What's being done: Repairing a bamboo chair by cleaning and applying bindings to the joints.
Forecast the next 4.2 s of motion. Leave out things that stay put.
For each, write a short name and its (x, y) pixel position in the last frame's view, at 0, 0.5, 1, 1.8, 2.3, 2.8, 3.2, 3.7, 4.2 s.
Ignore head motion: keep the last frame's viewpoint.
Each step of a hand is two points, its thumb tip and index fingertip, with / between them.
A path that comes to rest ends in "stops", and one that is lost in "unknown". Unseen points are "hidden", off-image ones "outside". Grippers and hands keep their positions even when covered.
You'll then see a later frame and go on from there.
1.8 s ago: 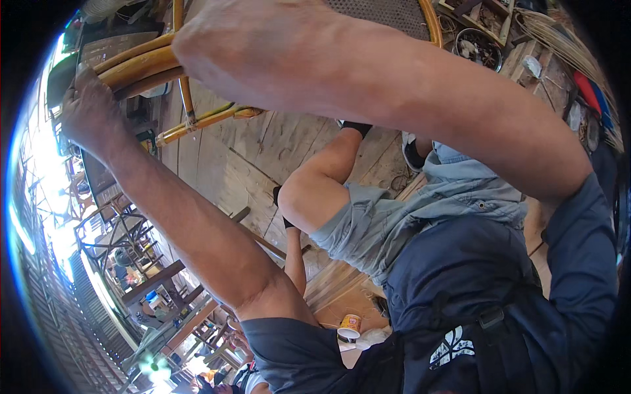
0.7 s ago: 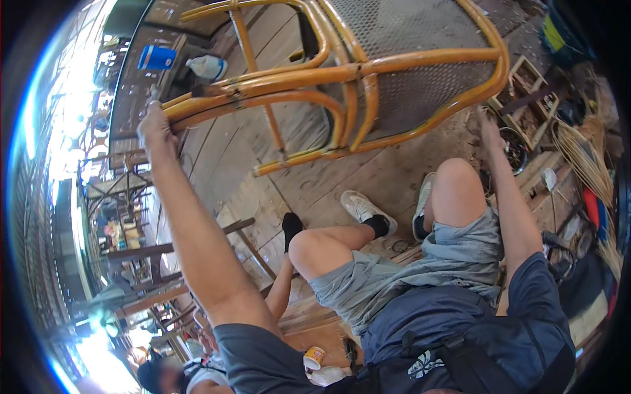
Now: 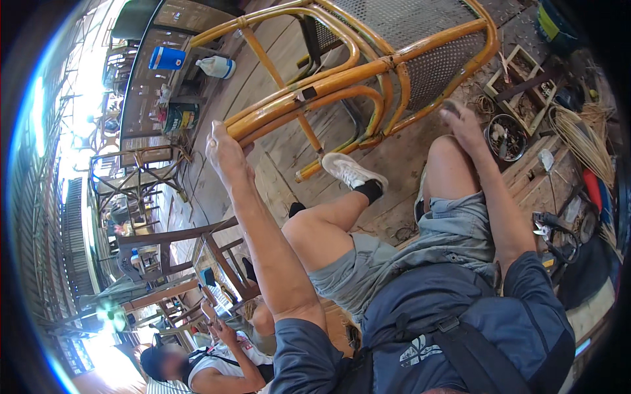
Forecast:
bamboo chair with woven seat: (360, 71) (349, 83) (370, 70) (383, 82) (368, 95) (375, 96) (371, 95) stops
hammer with wrapped grip: hidden hidden hidden hidden (522, 205) (391, 139) (396, 132) (371, 154) (370, 150)
whittled wooden peg with dark end: (307, 95) (307, 95) (307, 95) (324, 106) (323, 106) (327, 105) (323, 105) (317, 112) (315, 109)
small dark hand tool: (451, 107) (424, 140) (522, 190) hidden hidden hidden hidden hidden hidden
left hand: (214, 125)/(226, 126) (231, 154)/(222, 151) (231, 148)/(232, 133) (285, 116)/(288, 97) (310, 115)/(307, 95) (313, 115)/(316, 103) (311, 115)/(313, 105) (312, 117)/(314, 108) (309, 118)/(310, 111)
right hand: (443, 108)/(441, 100) (417, 153)/(414, 135) (519, 189)/(517, 181) (500, 280)/(507, 270) (506, 247)/(508, 219) (403, 212)/(407, 197) (405, 208)/(408, 198) (391, 199)/(402, 194) (388, 191)/(395, 185)

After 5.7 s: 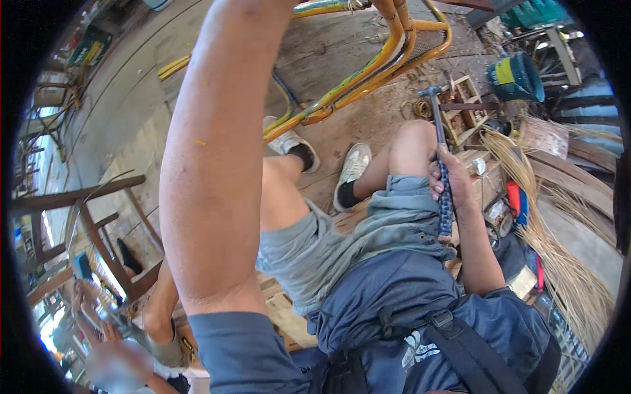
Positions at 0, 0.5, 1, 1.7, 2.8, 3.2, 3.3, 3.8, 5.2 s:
bamboo chair with woven seat: (365, 54) (403, 28) (427, 2) (360, 19) (328, 25) (309, 34) (310, 39) (280, 103) (269, 106)
hammer with wrapped grip: (442, 158) (443, 156) (438, 68) (329, 125) (418, 109) (419, 91) (417, 85) (411, 97) (407, 91)
right hand: (444, 147)/(436, 159) (447, 152)/(438, 160) (434, 51)/(430, 57) (336, 114)/(325, 112) (417, 93)/(413, 94) (419, 73)/(414, 73) (417, 69)/(413, 71) (411, 63)/(407, 67) (410, 59)/(405, 60)

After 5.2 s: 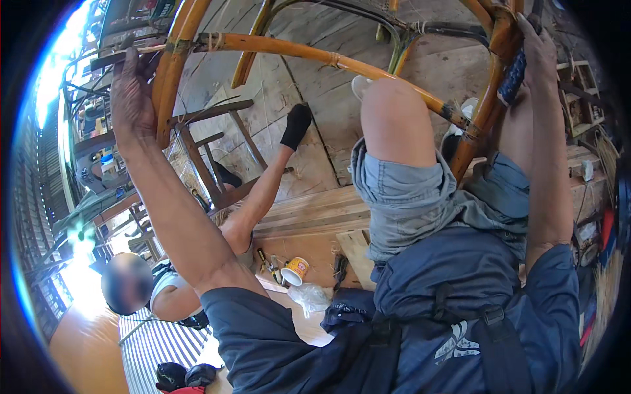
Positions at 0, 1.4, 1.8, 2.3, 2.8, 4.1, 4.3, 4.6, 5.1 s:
bamboo chair with woven seat: (365, 44) (371, 42) (358, 22) (369, 9) (375, 22) (368, 2) outside outside (454, 7)
hammer with wrapped grip: (523, 54) (531, 49) hidden hidden hidden (520, 86) (509, 101) (502, 105) (450, 112)
whittled wooden peg with dark end: (123, 56) (124, 76) (112, 88) (124, 70) (124, 71) (485, 104) stops
left hand: (133, 48)/(142, 46) (135, 43)/(147, 34) (146, 50)/(159, 45) (161, 40)/(173, 39) (161, 40)/(174, 38) (168, 94)/(181, 100) (164, 101)/(180, 109) (168, 62)/(180, 92) (403, 90)/(365, 53)

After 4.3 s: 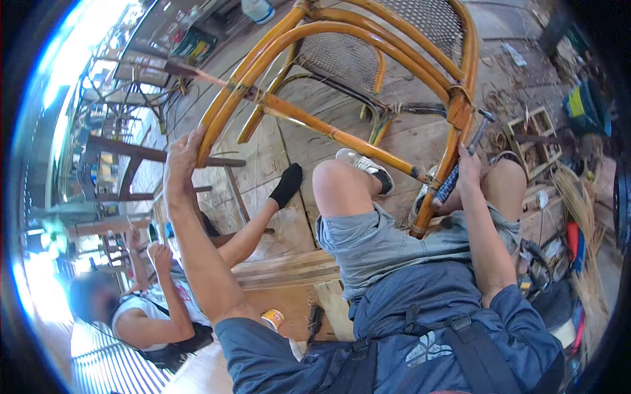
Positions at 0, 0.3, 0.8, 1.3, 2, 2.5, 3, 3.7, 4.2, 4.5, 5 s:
bamboo chair with woven seat: (365, 84) (390, 69) (423, 88) (450, 80) (436, 67) (427, 63) (416, 60) (428, 78) (443, 78) (449, 69) (445, 64)
hammer with wrapped grip: (463, 160) (459, 166) (417, 183) (451, 171) hidden hidden hidden hidden hidden hidden hidden
whittled wooden peg with dark end: (192, 73) (192, 73) (192, 73) (192, 73) (192, 73) (192, 73) (437, 151) hidden hidden hidden hidden
left hand: (199, 126)/(204, 140) (232, 93)/(223, 121) (380, 147)/(358, 122) (379, 173)/(355, 151) (362, 157)/(360, 154) (360, 160)/(362, 152) (291, 156)/(303, 150) (406, 156)/(391, 134) (404, 132)/(384, 122) stops
right hand: (460, 143)/(458, 145) (462, 143)/(458, 151) (417, 171)/(420, 172) (455, 155)/(449, 160) (497, 278)/(508, 263) (514, 269)/(519, 266) (477, 157)/(466, 174) (436, 150)/(448, 152) (423, 139)/(424, 130) (414, 139)/(416, 128) (416, 138)/(416, 128)

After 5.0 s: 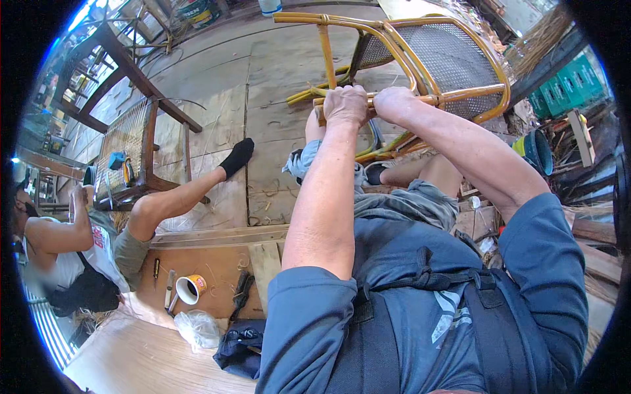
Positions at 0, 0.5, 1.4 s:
bamboo chair with woven seat: (414, 74) (398, 66) (417, 97)
right hand: (380, 112)/(381, 109) (392, 99)/(393, 96) (433, 268)/(433, 269)

